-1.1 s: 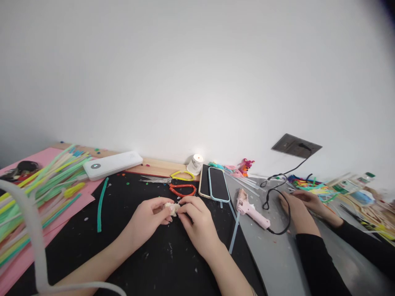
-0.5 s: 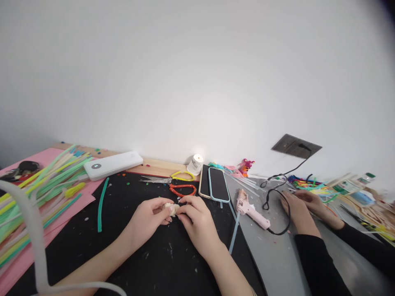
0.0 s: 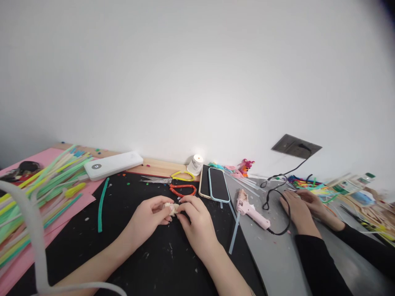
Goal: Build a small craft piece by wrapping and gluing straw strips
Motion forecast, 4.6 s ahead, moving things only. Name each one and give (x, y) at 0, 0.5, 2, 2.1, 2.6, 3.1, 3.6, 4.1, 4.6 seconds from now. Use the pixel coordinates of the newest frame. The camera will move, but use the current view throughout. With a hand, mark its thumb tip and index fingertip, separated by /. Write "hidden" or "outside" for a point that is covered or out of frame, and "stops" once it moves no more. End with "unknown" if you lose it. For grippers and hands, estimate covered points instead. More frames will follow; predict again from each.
left hand: (175, 203)/(174, 204) (176, 204)/(175, 203) (178, 213)/(179, 199) (178, 213)/(179, 199) (177, 213)/(178, 199) (177, 213)/(178, 199) (178, 212)/(177, 195) (177, 207)/(179, 196) (174, 202)/(179, 195)
right hand: (181, 212)/(176, 213) (182, 216)/(182, 193) (179, 213)/(185, 198) (180, 212)/(184, 198) (179, 214)/(185, 199) (179, 213)/(183, 199) (179, 212)/(176, 204) (180, 211)/(177, 202) (187, 212)/(182, 197)

